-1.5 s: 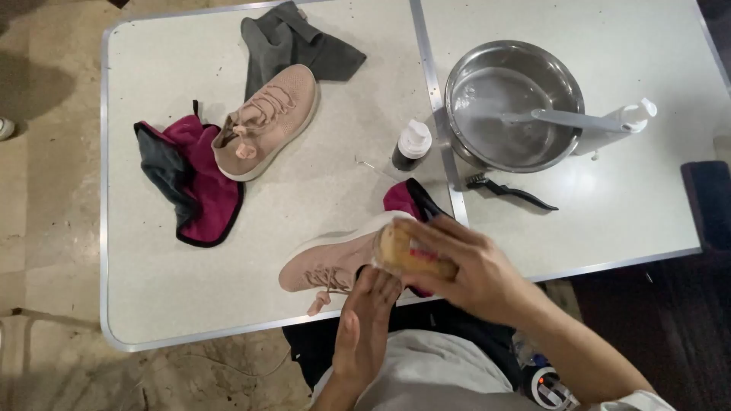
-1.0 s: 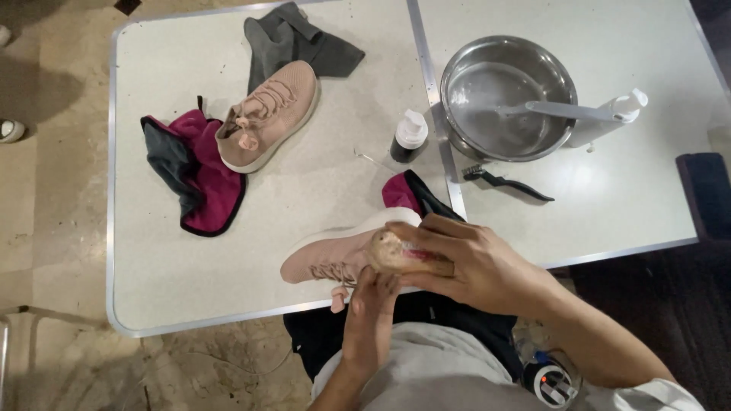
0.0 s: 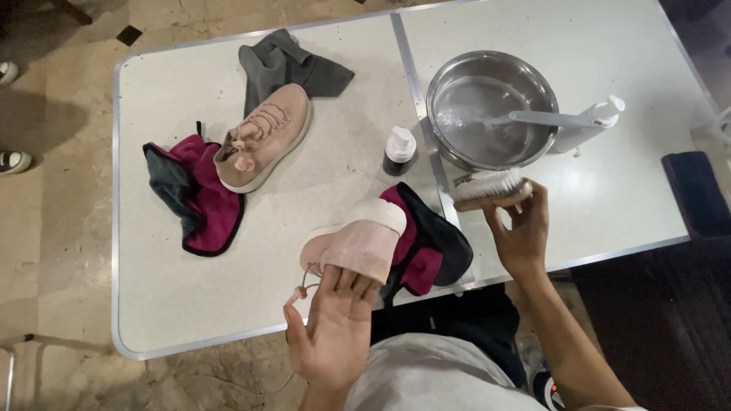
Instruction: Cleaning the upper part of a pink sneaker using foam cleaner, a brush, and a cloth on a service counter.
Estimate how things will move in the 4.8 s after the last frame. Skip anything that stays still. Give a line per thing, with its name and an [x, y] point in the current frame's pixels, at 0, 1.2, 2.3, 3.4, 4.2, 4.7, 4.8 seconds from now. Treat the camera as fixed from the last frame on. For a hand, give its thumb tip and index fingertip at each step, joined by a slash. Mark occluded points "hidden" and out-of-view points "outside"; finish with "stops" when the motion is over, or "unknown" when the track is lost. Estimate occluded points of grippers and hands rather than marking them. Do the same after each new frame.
pink sneaker: [356, 244] [333, 239] [310, 234] [319, 244] [321, 214] [309, 210] [310, 212]
wooden brush with white bristles: [491, 191] [477, 217] stops
magenta cloth with black trim: [425, 245] [477, 259] [336, 287] [434, 234] stops
black foam bottle with white pump: [399, 151] [399, 151] [399, 151] [399, 151] [389, 202] [349, 225] [352, 227]
left hand: [288, 302]/[343, 246] [302, 298]/[355, 239] [330, 261]/[331, 236] [325, 274]/[300, 225] [315, 257]/[322, 263] [319, 250]/[326, 260] [320, 251]/[325, 261]
right hand: [488, 203]/[515, 185] [445, 238]/[448, 183] [361, 280]/[328, 260] [388, 166]/[415, 113] [366, 224]/[363, 163] [336, 247]/[315, 197] [338, 250]/[322, 200]

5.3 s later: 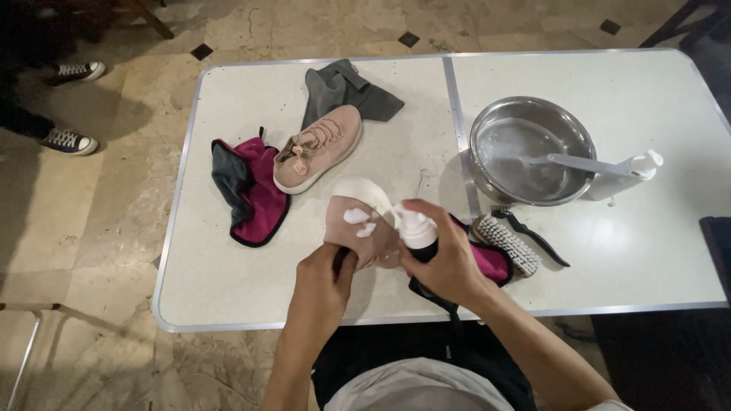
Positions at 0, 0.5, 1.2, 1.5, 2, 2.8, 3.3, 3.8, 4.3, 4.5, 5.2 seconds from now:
pink sneaker: [361, 221] [358, 219] [390, 229] [405, 236] [394, 247] [392, 233] [397, 228] [411, 221] [410, 221] [412, 217] [414, 217]
wooden brush with white bristles: [506, 244] [506, 244] [508, 237] [508, 244] [530, 235] [524, 127] [526, 124] [502, 180] [469, 205] [456, 226] [476, 197]
black foam bottle with white pump: [417, 233] [445, 168] stops
left hand: [350, 254]/[352, 266] [352, 258]/[362, 250] [368, 263]/[388, 257] [388, 268]/[396, 270] [385, 281]/[382, 278] [381, 268]/[380, 262] [387, 262]/[383, 265] [404, 260]/[400, 254] [412, 259]/[408, 252] stops
right hand: [397, 243]/[409, 203] [421, 177]/[443, 151] [502, 259]/[516, 227] [505, 272]/[520, 240] [532, 256]/[546, 228] [507, 151]/[530, 121] [508, 140]/[522, 108] [497, 204]/[505, 166] [457, 235]/[456, 221] [450, 251]/[444, 232] [460, 219]/[460, 196]

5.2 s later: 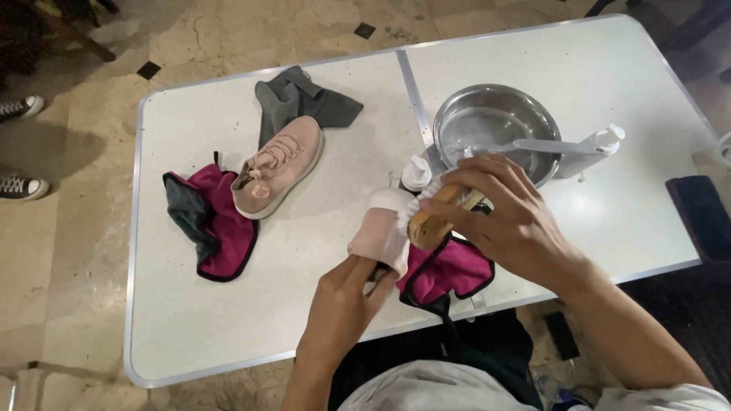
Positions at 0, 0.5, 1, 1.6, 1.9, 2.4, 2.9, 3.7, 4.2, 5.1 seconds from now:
wooden brush with white bristles: [440, 213] [427, 231] [423, 235] [433, 214] [430, 214] [428, 235] [413, 246] [439, 195] [434, 212] [441, 210]
right hand: [430, 231]/[424, 210] [429, 245]/[417, 225] [430, 242]/[412, 234] [431, 228]/[419, 211] [429, 229]/[415, 214] [434, 242]/[415, 226] [426, 246]/[415, 232] [438, 213]/[427, 194] [431, 230]/[423, 209] [433, 229]/[424, 214]

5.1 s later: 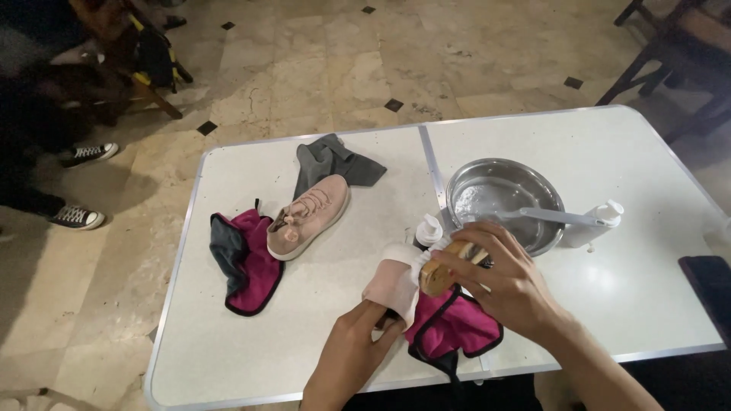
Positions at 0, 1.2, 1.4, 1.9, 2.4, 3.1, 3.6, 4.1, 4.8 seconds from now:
pink sneaker: [394, 285] [388, 285] [390, 286] [373, 299] [359, 334] [365, 322] [369, 324] [370, 324] [377, 330]
wooden brush with white bristles: [450, 264] [421, 285] [432, 257] [411, 289] [381, 280] [383, 281] [390, 283] [389, 278] [399, 280]
left hand: [403, 327]/[394, 321] [396, 329]/[393, 311] [395, 331]/[389, 323] [385, 325]/[371, 325] [367, 311]/[367, 291] [367, 320]/[365, 290] [371, 317]/[371, 288] [373, 319]/[373, 287] [379, 322]/[375, 290]
right hand: [443, 281]/[434, 265] [431, 281]/[408, 272] [437, 265]/[412, 264] [405, 307]/[414, 259] [371, 280]/[371, 255] [375, 276]/[371, 255] [381, 277]/[374, 256] [381, 275]/[374, 255] [394, 277]/[382, 259]

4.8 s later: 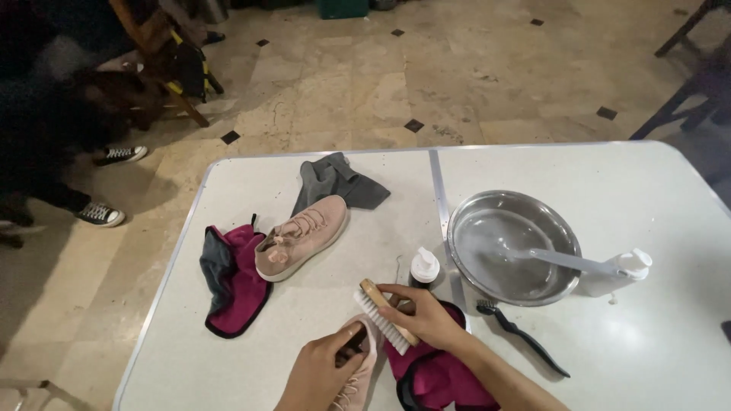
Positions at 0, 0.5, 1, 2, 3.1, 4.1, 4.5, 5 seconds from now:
pink sneaker: [358, 368] [356, 380] [352, 393] [361, 402] stops
wooden brush with white bristles: [385, 315] [393, 318] [394, 314] [395, 328] [393, 321] stops
left hand: [361, 358]/[361, 322] [364, 357]/[362, 327] [374, 362]/[373, 332] [381, 361]/[376, 331] [384, 357]/[372, 329] [385, 353]/[373, 325] [378, 354]/[372, 325] [378, 355]/[373, 327]
right hand: [379, 312]/[371, 290] [388, 309]/[379, 285] [391, 308]/[382, 288] [389, 329]/[385, 290] [387, 327]/[388, 287] [387, 327]/[388, 284] [384, 323]/[387, 290] [386, 325]/[387, 292]

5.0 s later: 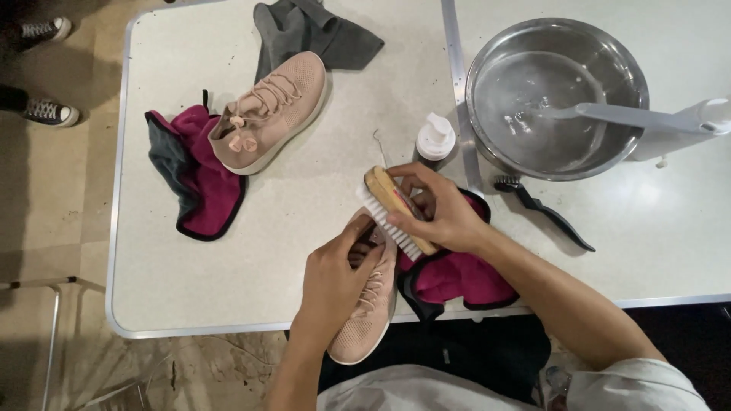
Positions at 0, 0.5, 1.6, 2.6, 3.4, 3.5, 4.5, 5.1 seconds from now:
pink sneaker: [369, 293] [370, 296] [368, 290] [368, 295] [369, 297] [368, 288] [353, 235] [365, 251]
wooden brush with white bristles: [396, 212] [396, 216] [396, 205] [395, 212] [401, 215] [455, 213] [537, 238] [539, 243]
left hand: [380, 249]/[372, 219] [381, 250]/[370, 219] [378, 249]/[369, 219] [379, 251]/[369, 221] [377, 252]/[371, 220] [374, 253]/[365, 218] [338, 267]/[318, 241] [354, 278]/[338, 258]
right hand: [386, 218]/[386, 177] [386, 218]/[386, 179] [387, 208]/[387, 175] [387, 212]/[384, 177] [398, 231]/[400, 171] [453, 234]/[471, 176] [524, 250]/[578, 227] [494, 280]/[500, 267]

